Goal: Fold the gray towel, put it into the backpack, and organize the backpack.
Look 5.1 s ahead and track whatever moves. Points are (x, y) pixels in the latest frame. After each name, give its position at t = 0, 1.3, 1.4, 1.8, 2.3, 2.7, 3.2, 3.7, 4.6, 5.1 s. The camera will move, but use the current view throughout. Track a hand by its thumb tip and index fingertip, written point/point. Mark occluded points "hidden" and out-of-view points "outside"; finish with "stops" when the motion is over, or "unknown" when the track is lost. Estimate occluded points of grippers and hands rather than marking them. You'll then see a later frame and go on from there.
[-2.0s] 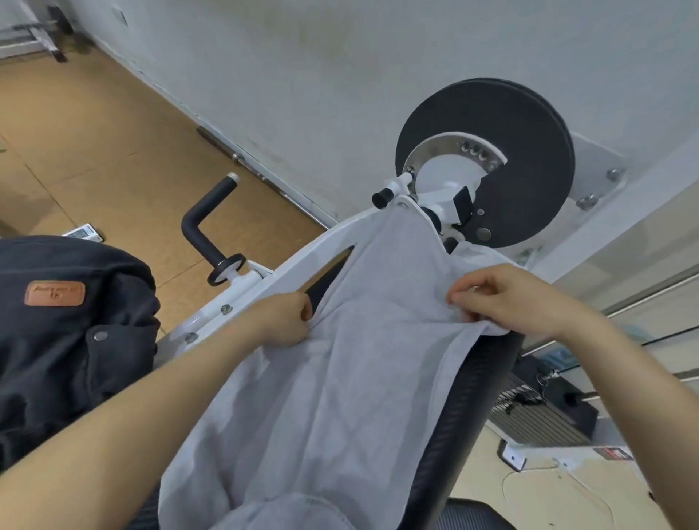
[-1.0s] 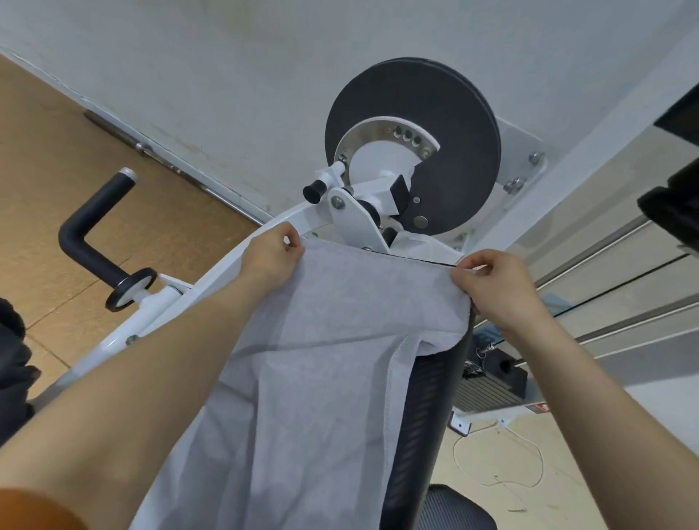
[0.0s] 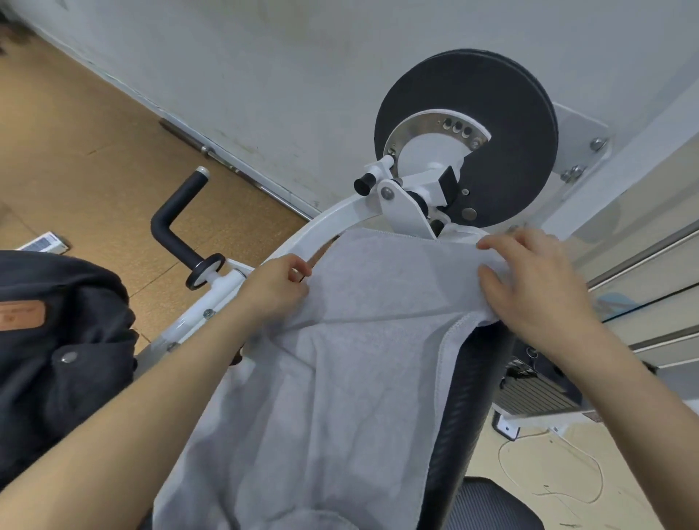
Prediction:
gray towel: (344, 377) (320, 389) (315, 404) (322, 429) (322, 459) (284, 512) (300, 502) (379, 412) (368, 373) (377, 352)
left hand: (306, 279)/(311, 272) (143, 446)/(143, 445) (135, 456)/(151, 437) (99, 495)/(98, 489) outside outside outside (500, 443)/(471, 395) (366, 239)/(376, 233) (345, 228)/(340, 232)
right hand: (482, 268)/(479, 243) outside outside outside outside outside outside (529, 451)/(507, 427) (509, 258)/(514, 273) (506, 249)/(512, 262)

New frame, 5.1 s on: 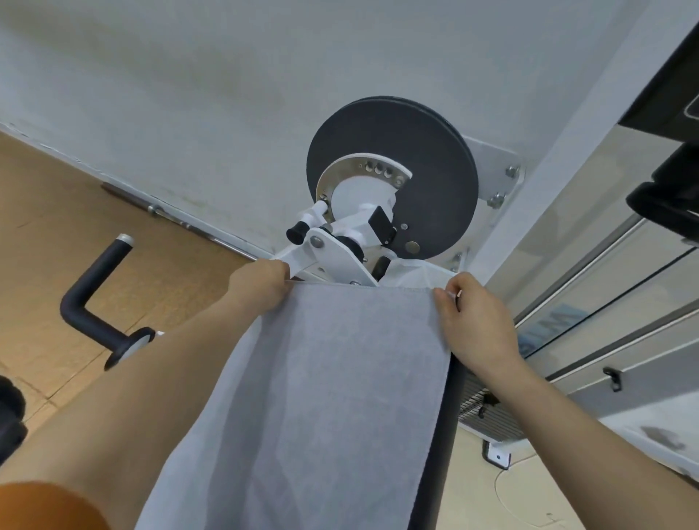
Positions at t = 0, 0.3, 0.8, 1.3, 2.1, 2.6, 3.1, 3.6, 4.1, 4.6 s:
gray towel: (328, 415) (336, 392) outside outside outside outside outside outside (108, 383) (244, 365)
left hand: (284, 279)/(280, 284) (281, 250)/(279, 259) (108, 360)/(113, 356) outside outside outside outside outside outside (179, 486)/(207, 471)
right hand: (442, 285)/(450, 296) (450, 257)/(459, 267) outside unknown

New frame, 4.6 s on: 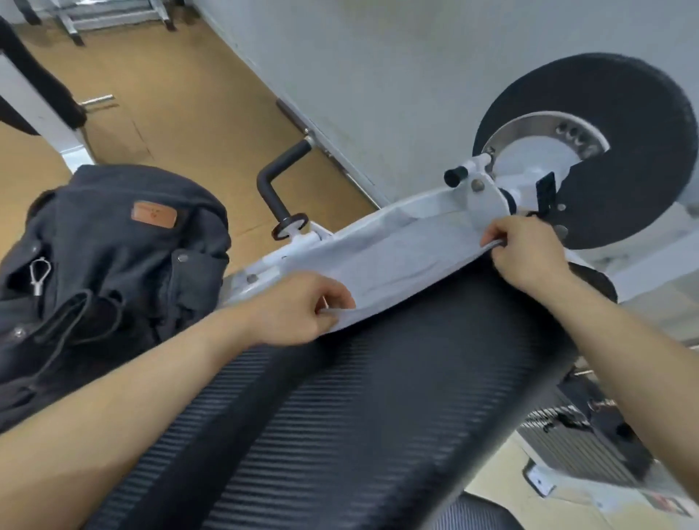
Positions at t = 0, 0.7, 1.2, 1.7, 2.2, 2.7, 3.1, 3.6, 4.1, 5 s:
gray towel: (393, 257) (417, 302) (419, 298) (440, 323) (407, 311) (381, 315) (379, 319) (373, 310) (372, 303) (438, 322)
left hand: (332, 313)/(351, 313) (500, 422)/(464, 392) (474, 390)/(475, 397) (480, 421)/(498, 421) (350, 322)/(359, 311) (300, 320)/(334, 302) (296, 325)/(320, 307) (305, 315)/(305, 313) (332, 394)/(374, 359) (460, 471)/(455, 390)
right hand: (506, 249)/(480, 245) (557, 254)/(545, 263) (581, 256)/(560, 255) (606, 259)/(581, 255) (496, 194)/(498, 207) (415, 221)/(429, 226) (411, 224)/(432, 227) (415, 271)/(420, 257) (433, 260)/(441, 247) (479, 397)/(458, 343)

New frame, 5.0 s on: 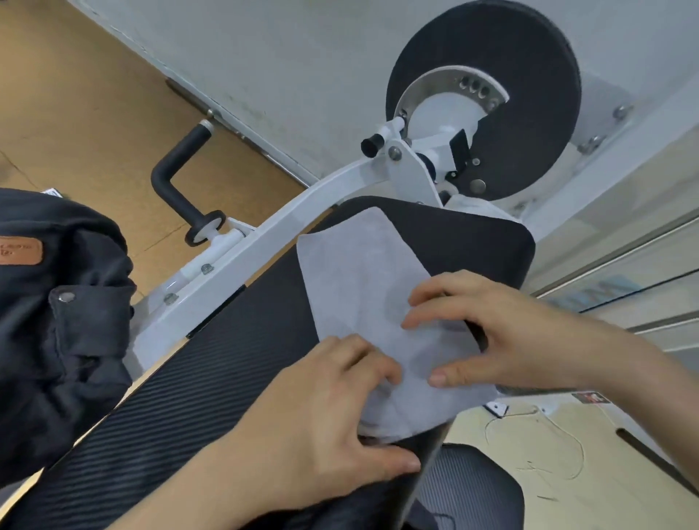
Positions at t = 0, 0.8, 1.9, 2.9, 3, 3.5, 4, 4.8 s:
gray towel: (377, 311) (395, 323) (398, 340) (348, 289) (348, 291) (358, 291) (330, 188) (362, 297)
left hand: (422, 468)/(406, 378) (410, 451)/(402, 425) (425, 488)/(415, 419) (298, 266)/(289, 278) (299, 268)/(295, 276) (312, 263)/(304, 266) (289, 212)/(293, 190) (348, 344)/(359, 328)
right hand: (430, 382)/(401, 327) (470, 406)/(441, 371) (488, 413)/(456, 401) (345, 226)/(362, 233) (344, 224)/(360, 229) (352, 236)/(357, 233) (384, 182)/(365, 167) (402, 346)/(405, 338)

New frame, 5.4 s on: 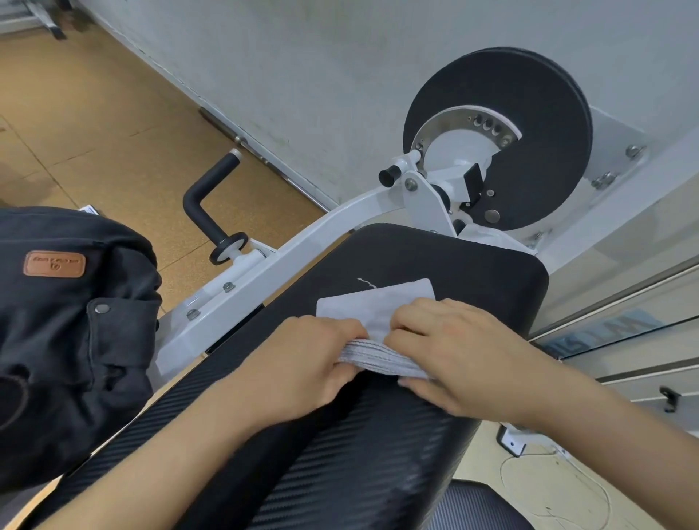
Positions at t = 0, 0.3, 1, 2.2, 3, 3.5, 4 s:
gray towel: (374, 326) (371, 320) (366, 311) (491, 318) outside hidden hidden
left hand: (366, 357)/(369, 352) (343, 356)/(350, 318) (340, 294)/(346, 267) (458, 334)/(465, 326) outside outside unknown
right hand: (401, 386)/(403, 361) (399, 306)/(397, 298) (393, 284)/(387, 281) (521, 275)/(479, 269) outside unknown

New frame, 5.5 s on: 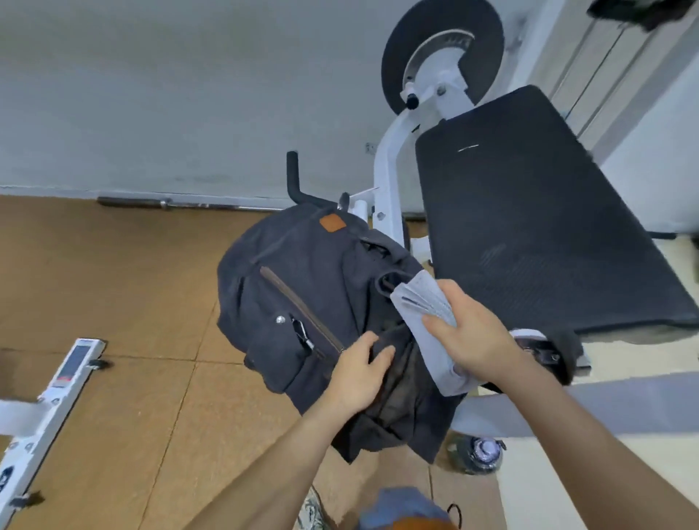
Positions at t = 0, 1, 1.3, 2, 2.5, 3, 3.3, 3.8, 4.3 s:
gray towel: (428, 328) (412, 330) (387, 288) (388, 284) hidden hidden hidden hidden hidden
dark canvas backpack: (333, 322) (341, 327) (347, 321) (360, 315) (353, 320) (355, 324) (352, 323) (357, 322) (357, 326)
left hand: (391, 344)/(386, 356) (382, 271)/(376, 261) (391, 237)/(392, 238) (408, 227)/(417, 225) (418, 389)/(411, 331) (402, 390)/(407, 401) (396, 328)/(398, 345) (390, 309)/(400, 321) (320, 242)/(324, 233)
right hand: (426, 311)/(422, 291) (447, 328)/(439, 337) (421, 293)/(409, 302) (462, 287)/(459, 291) (458, 301)/(462, 291) (480, 281)/(466, 271) (402, 340)/(409, 331) (397, 329)/(388, 329) (402, 342)/(424, 357)

